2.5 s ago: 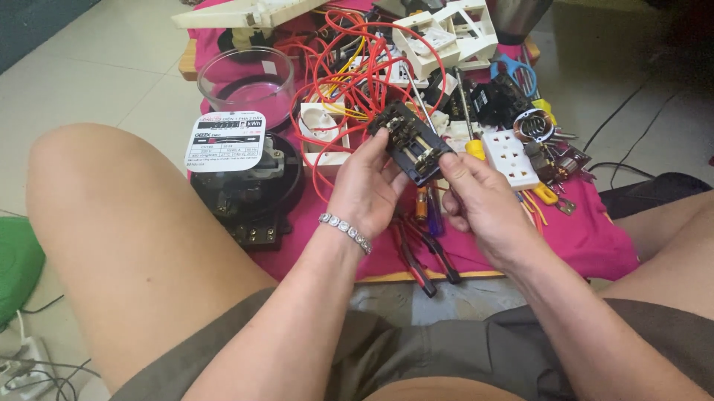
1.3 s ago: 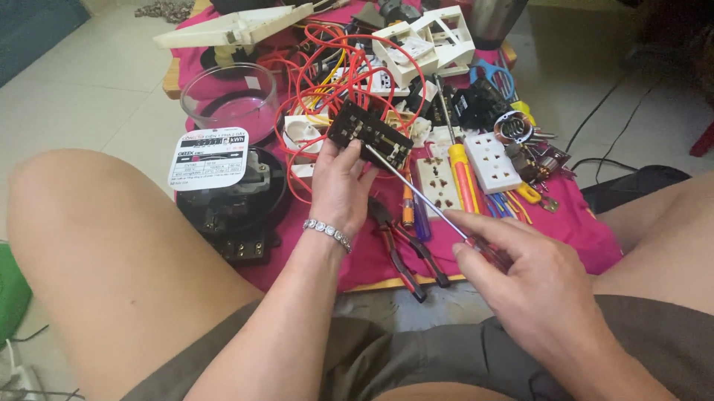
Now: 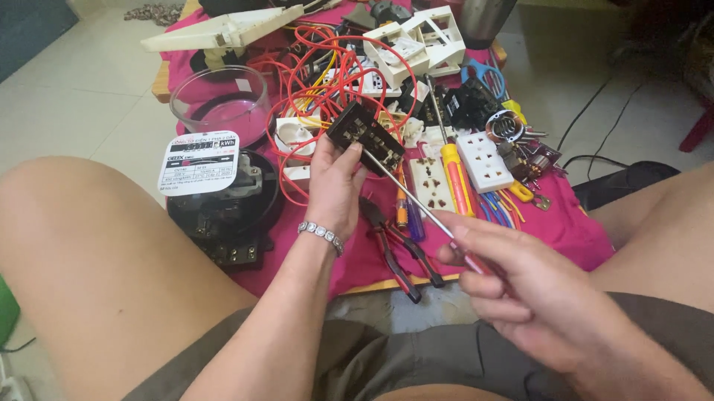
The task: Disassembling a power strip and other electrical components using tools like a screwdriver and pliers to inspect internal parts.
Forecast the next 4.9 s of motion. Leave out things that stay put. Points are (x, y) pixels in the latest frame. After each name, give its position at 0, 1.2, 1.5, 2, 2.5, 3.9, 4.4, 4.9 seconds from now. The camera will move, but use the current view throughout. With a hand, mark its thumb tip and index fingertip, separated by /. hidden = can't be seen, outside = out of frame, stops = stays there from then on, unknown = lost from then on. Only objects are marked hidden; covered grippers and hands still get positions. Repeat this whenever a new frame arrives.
black switch base with brass contacts: (366, 138) (365, 133) (364, 132) (366, 129) (366, 132) (377, 141) (378, 154) (308, 142)
long screwdriver with red handle: (437, 222) (428, 226) (436, 225) (438, 221) (439, 217) (467, 129) (425, 153) (452, 160)
left hand: (357, 150)/(354, 129) (355, 144)/(351, 121) (355, 143)/(351, 120) (351, 139)/(352, 121) (359, 142)/(355, 124) (344, 126)/(341, 132) (359, 135)/(360, 135) (287, 128)/(302, 124)
right hand: (466, 239)/(435, 216) (448, 245)/(422, 221) (463, 229)/(430, 216) (443, 231)/(426, 209) (458, 230)/(434, 212) (450, 143)/(455, 148) (412, 154)/(414, 162) (430, 150)/(430, 178)

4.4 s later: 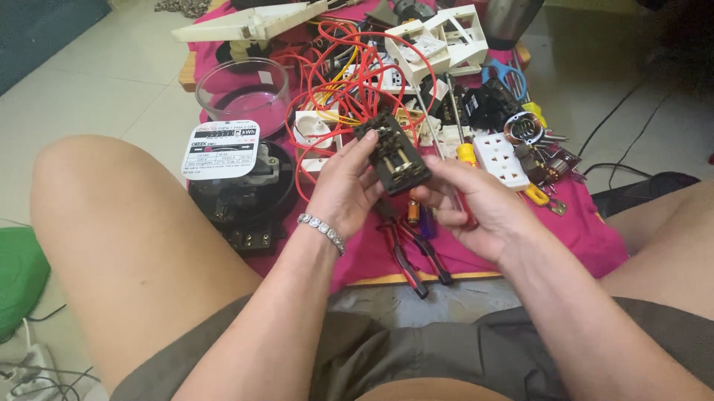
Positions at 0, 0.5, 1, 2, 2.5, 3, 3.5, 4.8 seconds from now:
black switch base with brass contacts: (393, 153) (324, 139) (365, 153) (382, 176) (387, 176) (387, 175) (387, 175) (400, 149)
long screwdriver with red handle: (440, 154) (467, 161) (470, 149) (447, 136) (441, 143) (444, 140) (440, 140) (458, 152)
tangled red wire: (349, 78) (349, 78) (355, 85) stops
left hand: (374, 133)/(375, 134) (304, 124)/(319, 121) (343, 139)/(360, 140) (370, 152)/(384, 171) (372, 153)/(384, 173) (377, 150)/(387, 170) (380, 149)/(387, 168) (420, 165)/(368, 113)
right hand: (426, 154)/(428, 162) (445, 150)/(443, 179) (435, 143)/(432, 136) (418, 160)/(418, 150) (418, 166)/(415, 160) (419, 165)/(417, 157) (416, 168)/(414, 158) (435, 144)/(439, 154)

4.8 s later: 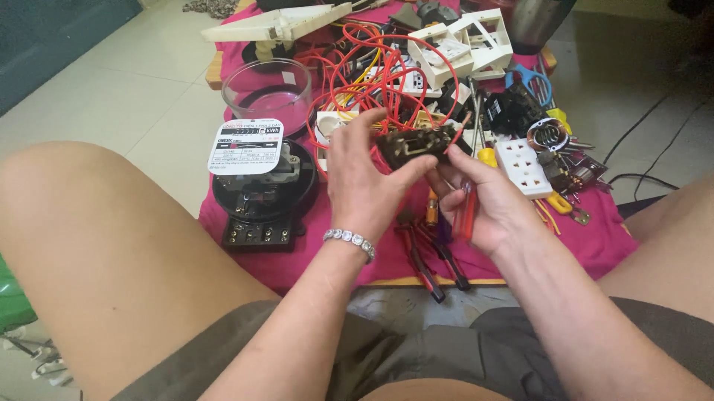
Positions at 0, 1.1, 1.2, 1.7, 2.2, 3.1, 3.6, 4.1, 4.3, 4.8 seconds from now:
black switch base with brass contacts: (415, 146) (392, 132) (392, 131) (393, 133) (391, 134) (383, 138) (388, 142) (389, 147) (391, 150) (397, 154)
long screwdriver with red handle: (473, 150) (463, 133) (463, 133) (449, 137) (473, 148) (490, 159) (473, 156) stops
left hand: (434, 161)/(385, 109) (390, 142)/(391, 145) (390, 144)/(393, 146) (392, 145)/(393, 158) (390, 144)/(393, 154) (380, 143)/(384, 152) (382, 144)/(387, 154) (385, 149)/(388, 157) (390, 149)/(392, 159) (412, 163)/(406, 169)
right hand: (450, 141)/(454, 152) (431, 167)/(434, 148) (434, 169)/(437, 152) (431, 169)/(438, 163) (460, 146)/(447, 165) (470, 181)/(473, 181) (435, 176)/(438, 165) (442, 167)/(441, 161) (446, 165)/(444, 163) (445, 157)/(440, 161)

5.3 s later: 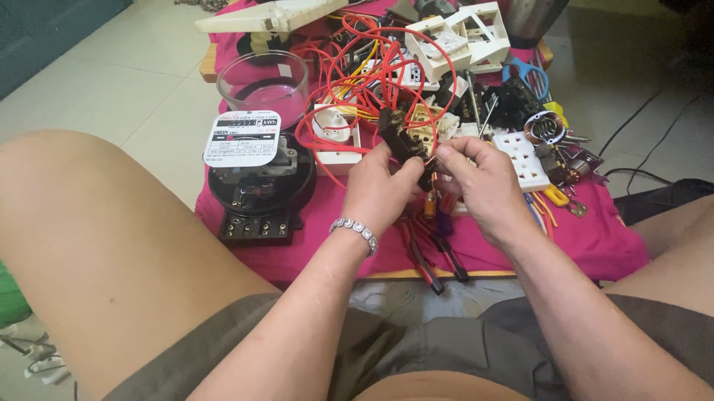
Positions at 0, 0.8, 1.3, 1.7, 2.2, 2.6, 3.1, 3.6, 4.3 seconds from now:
black switch base with brass contacts: (404, 143) (357, 108) (351, 118) (348, 130) (350, 131) (347, 131) (350, 129) (358, 127) (366, 127)
long screwdriver with red handle: (473, 149) (473, 149) (480, 145) (439, 203) (454, 213) (452, 213) (451, 212) (460, 217) (456, 221)
left hand: (418, 165)/(412, 167) (371, 127)/(369, 124) (370, 126)/(362, 127) (372, 149)/(352, 136) (365, 149)/(362, 142) (363, 148)/(359, 140) (363, 147)/(361, 143) (364, 149)/(362, 145) (373, 150)/(367, 135)
right hand: (440, 148)/(436, 154) (454, 168)/(478, 168) (485, 166)/(490, 151) (449, 229)/(435, 196) (463, 230)/(444, 210) (465, 228)/(446, 209) (475, 223)/(446, 207) (471, 228)/(447, 210) (470, 225)/(445, 234)

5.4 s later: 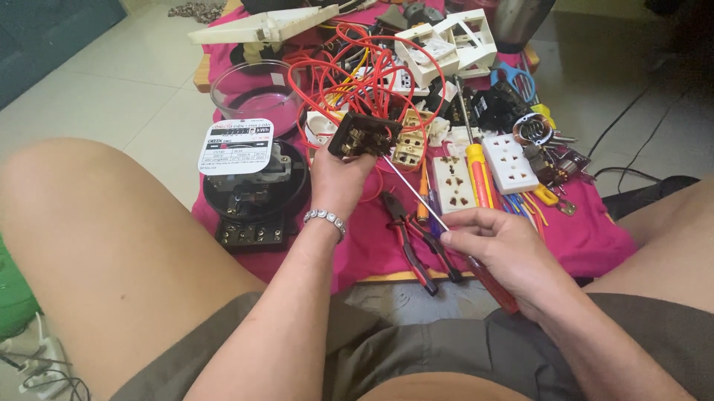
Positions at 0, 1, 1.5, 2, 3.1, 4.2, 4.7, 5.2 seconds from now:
black switch base with brass contacts: (365, 137) (375, 123) (385, 132) (389, 139) (398, 137) (385, 145) (380, 136) (386, 124)
long screwdriver with red handle: (450, 234) (446, 152) stops
left hand: (369, 162)/(365, 145) (385, 138)/(379, 137) (389, 135)/(388, 145) (388, 137)/(392, 149) (410, 160)/(404, 157) (397, 160)/(394, 164) (400, 157)/(392, 160) (392, 131)/(390, 136)
right hand: (444, 241)/(444, 223) (451, 143)/(449, 129) (436, 141)/(434, 133) (430, 140)/(426, 135) (425, 141)/(423, 139) (419, 156)/(418, 153) (411, 154)/(413, 155) (452, 103)/(446, 115)

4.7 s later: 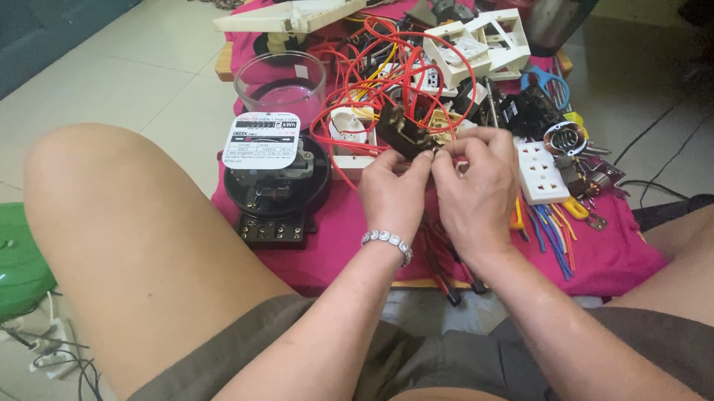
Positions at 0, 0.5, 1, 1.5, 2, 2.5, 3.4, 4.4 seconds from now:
black switch base with brass contacts: (408, 136) (417, 125) (426, 131) (422, 132) (417, 136) (412, 133) (410, 135) (363, 135)
long screwdriver with red handle: (478, 156) (478, 156) hidden hidden hidden hidden hidden (511, 189)
left hand: (428, 160)/(418, 161) (424, 132)/(419, 137) (429, 143)/(398, 140) (431, 148)/(420, 140) (414, 149)/(413, 149) (409, 151)/(410, 151) (419, 154)/(412, 145) (375, 156)/(369, 146)
right hand: (442, 157)/(444, 158) (489, 105)/(479, 118) (460, 123)/(458, 135) (455, 125)/(453, 136) (448, 130)/(442, 139) (444, 137)/(435, 131) (445, 133)/(435, 120) (510, 204)/(506, 172)

